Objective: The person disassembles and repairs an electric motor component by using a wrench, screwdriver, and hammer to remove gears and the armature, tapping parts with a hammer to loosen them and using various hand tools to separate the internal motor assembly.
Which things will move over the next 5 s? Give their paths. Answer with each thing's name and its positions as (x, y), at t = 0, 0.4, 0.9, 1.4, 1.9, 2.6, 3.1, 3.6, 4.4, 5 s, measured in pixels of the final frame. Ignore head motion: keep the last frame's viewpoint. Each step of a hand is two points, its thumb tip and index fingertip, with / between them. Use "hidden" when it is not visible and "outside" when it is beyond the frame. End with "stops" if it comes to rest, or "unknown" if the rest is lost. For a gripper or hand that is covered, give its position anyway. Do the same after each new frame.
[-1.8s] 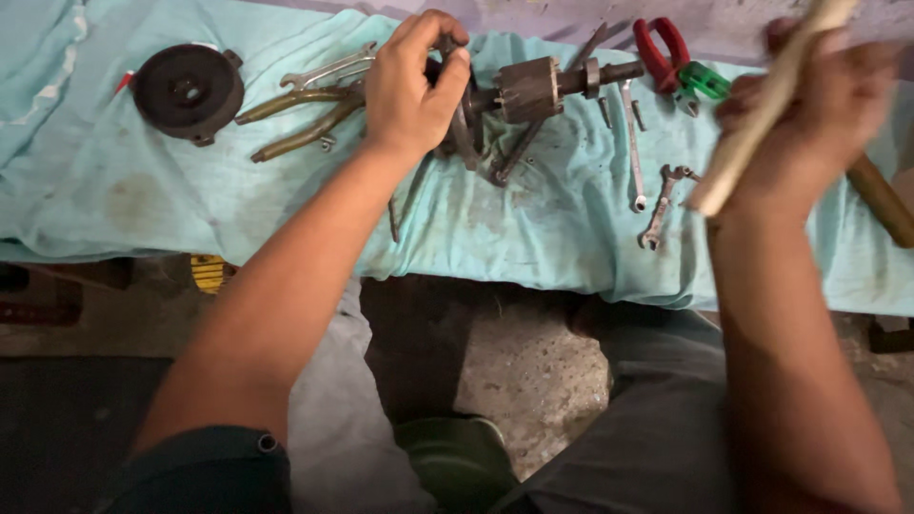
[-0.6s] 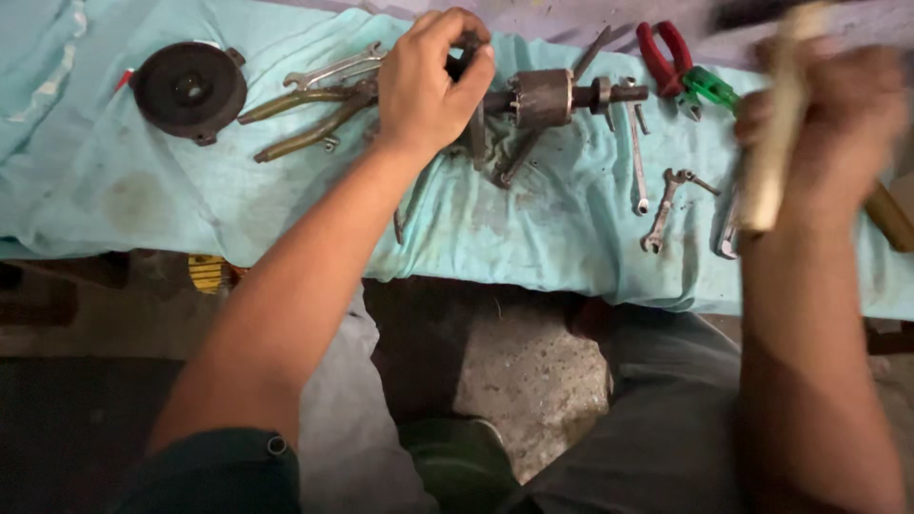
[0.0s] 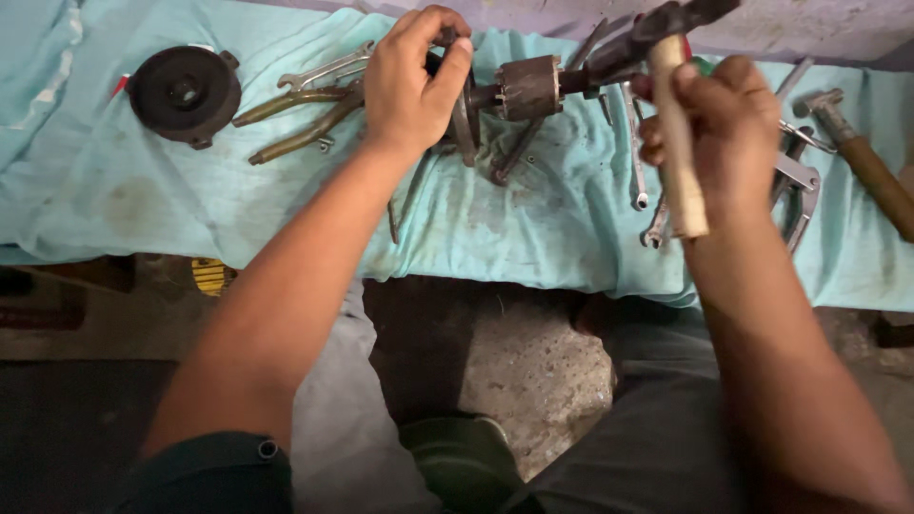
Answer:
hammer with pale wooden handle: (673, 100) (725, 96) (856, 138) (722, 81) (639, 158) (623, 155) (624, 150) (726, 104) (783, 120) (755, 78)
left hand: (464, 41)/(459, 33) (464, 44)/(459, 34) (461, 45)/(457, 37) (451, 36)/(447, 32) (450, 39)/(448, 33) (445, 44)/(443, 34) (443, 42)/(441, 37) (439, 40)/(440, 38) stops
right hand: (703, 75)/(731, 102) (773, 61)/(771, 93) (808, 71)/(815, 91) (743, 51)/(772, 58) (608, 112)/(654, 42) (584, 80)/(601, 27) (613, 176)/(645, 143) (743, 89)/(697, 114) (821, 74)/(759, 111) (823, 44)/(730, 93)

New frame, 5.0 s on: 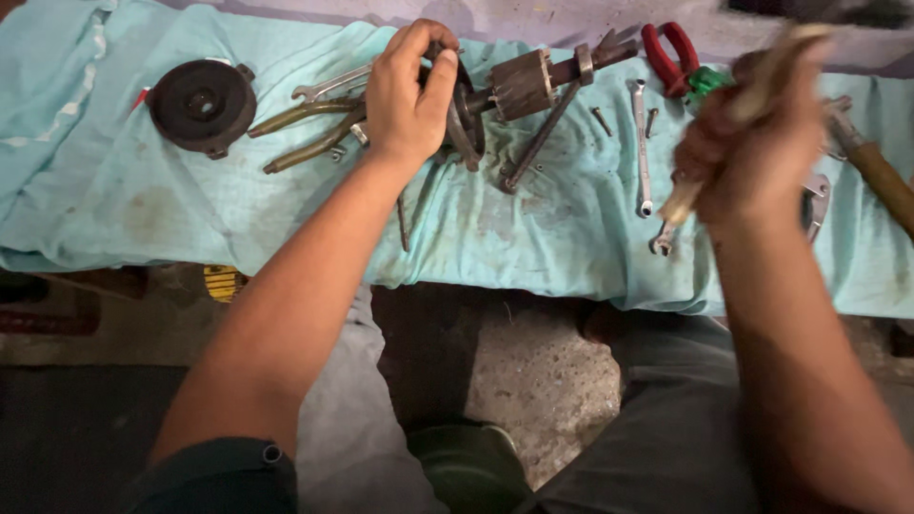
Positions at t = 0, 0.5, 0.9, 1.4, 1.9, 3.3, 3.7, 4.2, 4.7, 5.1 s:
hammer with pale wooden handle: (764, 86) (863, 124) (688, 112) (693, 148) hidden (715, 103) (656, 114) (695, 101) (589, 166) (675, 123)
motor armature assembly with flange and gear: (486, 99) (485, 100) (495, 94) (488, 102) (497, 103) (484, 101) (486, 101) (491, 95) (495, 76) (493, 86)
left hand: (445, 54)/(446, 50) (446, 56)/(446, 50) (455, 51)/(451, 42) (453, 59)/(451, 45) (472, 59)/(468, 40) (448, 58)/(451, 45) (448, 58)/(451, 45) (451, 52)/(454, 40) (465, 37)/(462, 28) (456, 34)/(462, 24)
right hand: (831, 52)/(739, 101) outside (723, 69)/(672, 120) (641, 118)/(666, 80) (598, 122)/(602, 75) (762, 53)/(700, 87) (686, 74)/(638, 112) (749, 50)/(693, 94) (611, 131)/(583, 158) (703, 74)/(653, 110)

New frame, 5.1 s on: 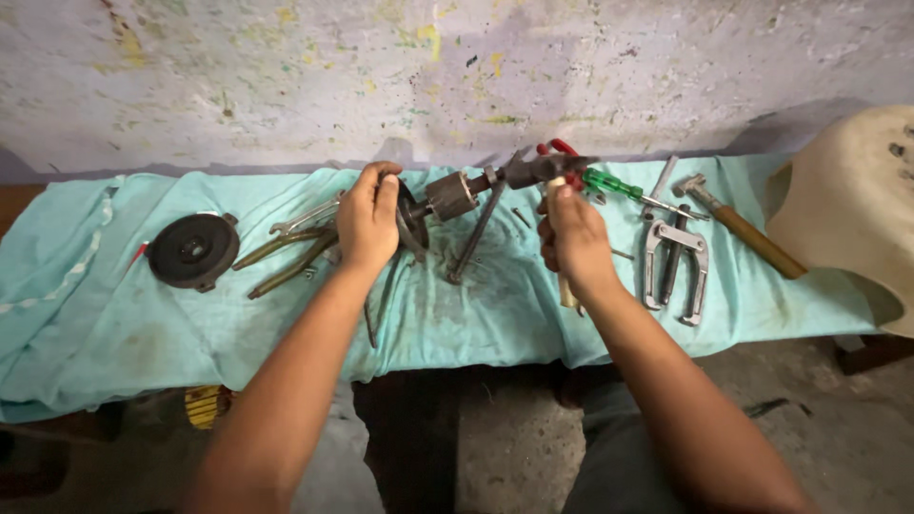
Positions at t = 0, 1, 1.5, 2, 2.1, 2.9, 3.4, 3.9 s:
hammer with pale wooden handle: (560, 217) (585, 209) (551, 225) (560, 219) (610, 195) (586, 238) (586, 238) (578, 236)
motor armature assembly with flange and gear: (426, 208) (413, 204) (416, 201) (406, 204) stops
left hand: (392, 179)/(395, 170) (382, 178)/(382, 174) (386, 180)/(388, 175) (375, 181)/(376, 178) stops
right hand: (567, 184)/(544, 210) (599, 186)/(575, 214) (555, 194)/(538, 215) (564, 186)/(542, 217) (628, 174)/(593, 196) (486, 212)/(485, 151) (479, 206)/(499, 138) (564, 238)/(593, 194)

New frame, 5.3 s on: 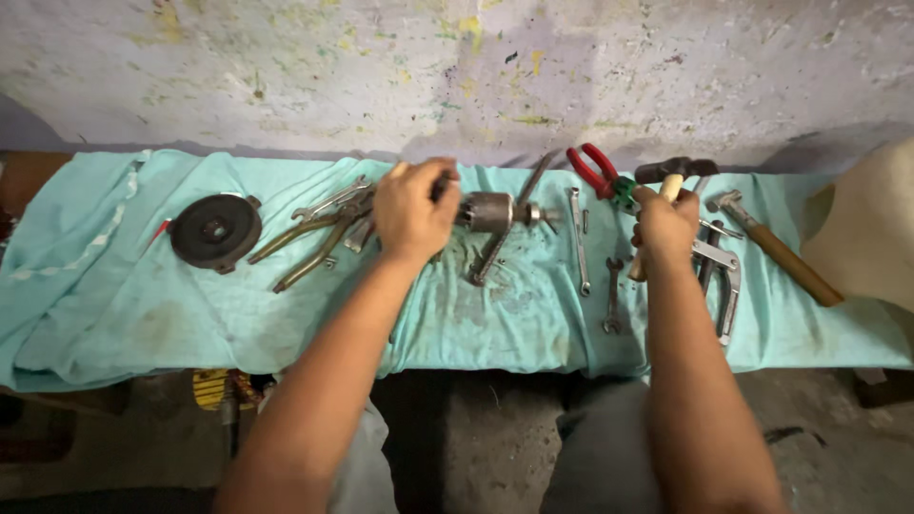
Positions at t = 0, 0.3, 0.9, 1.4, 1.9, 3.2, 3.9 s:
hammer with pale wooden handle: (661, 207) (637, 187) (587, 209) stops
left hand: (448, 180)/(447, 169) (474, 186)/(471, 172) (476, 187)/(471, 179) (463, 174)/(453, 151) (421, 161)/(409, 184) (413, 169)/(416, 199) (415, 172)/(417, 202)
right hand: (634, 190)/(659, 193) (616, 191)/(658, 178) (598, 179)/(605, 166) (707, 167)/(615, 132) (639, 184)/(591, 144) (489, 253)/(491, 194) (489, 251)/(486, 193)

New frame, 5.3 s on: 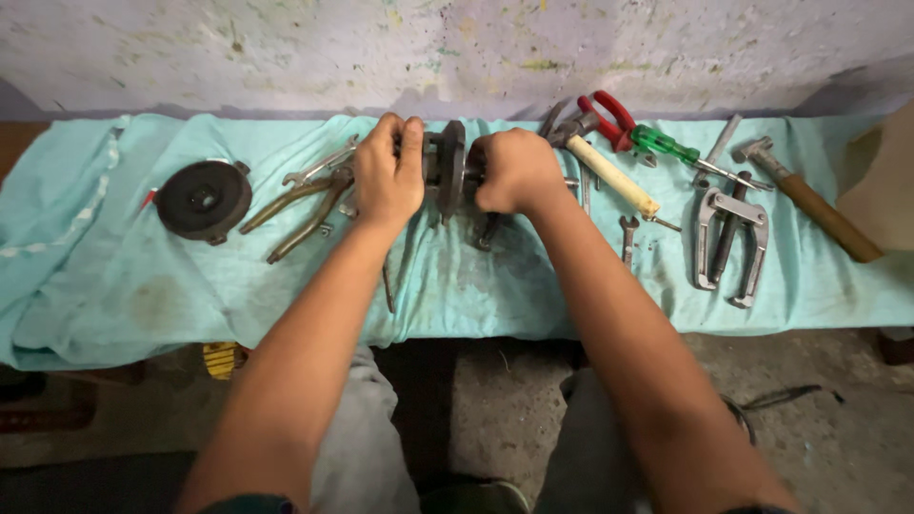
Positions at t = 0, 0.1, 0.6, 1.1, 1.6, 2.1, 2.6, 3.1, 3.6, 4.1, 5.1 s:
left hand: (423, 122)/(410, 142) (417, 120)/(408, 141) (417, 127)/(409, 142) (410, 162)/(413, 127) (411, 153)/(410, 132) (432, 148)/(414, 135) (415, 135)/(411, 140) (415, 141)/(407, 132) (412, 192)/(408, 119) (416, 191)/(412, 125) (415, 188)/(418, 125)
right hand: (489, 187)/(479, 167) (491, 187)/(482, 168) (502, 216)/(495, 158) (501, 189)/(498, 143) (503, 198)/(499, 144) (498, 186)/(483, 155) (491, 186)/(475, 159) (488, 192)/(478, 147) (483, 193)/(482, 141) (498, 195)/(492, 132) (492, 198)/(487, 138)

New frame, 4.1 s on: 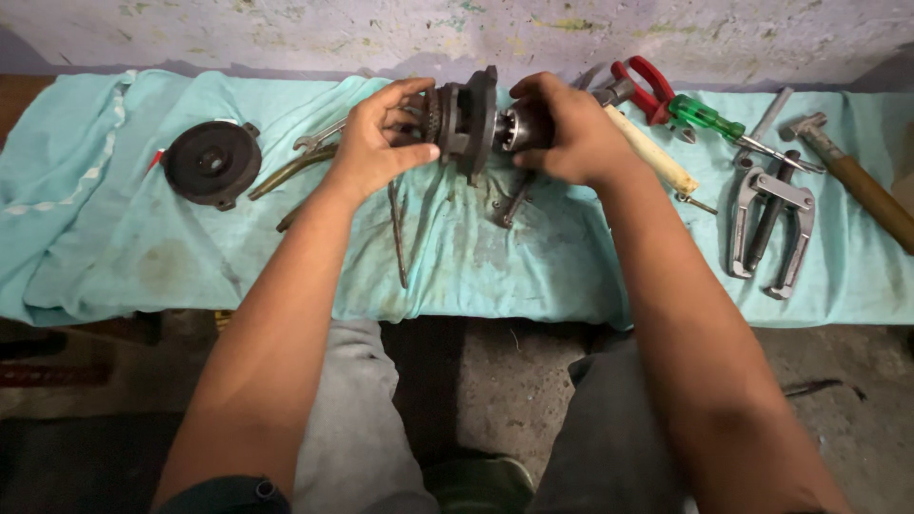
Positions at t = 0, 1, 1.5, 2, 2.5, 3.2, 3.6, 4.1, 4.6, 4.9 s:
reddish-brown sandpaper strip: hidden hidden hidden hidden hidden hidden hidden (674, 175) (661, 181) (572, 94)
left hand: (433, 159)/(432, 85) (432, 155)/(438, 85) (433, 155)/(439, 83) (436, 133)/(436, 82) (439, 136)/(436, 82) (432, 129)/(435, 84) (452, 106)/(442, 73) (448, 97)/(439, 75) (612, 187)/(637, 133) (558, 121)/(567, 107)
right hand: (522, 165)/(518, 95) (515, 168)/(514, 102) (516, 167)/(516, 104) (513, 170)/(513, 105) (512, 168)/(512, 107) (536, 169)/(534, 97) (573, 160)/(562, 106) (573, 163)/(565, 110) (569, 145)/(561, 114) (572, 114)/(575, 85)

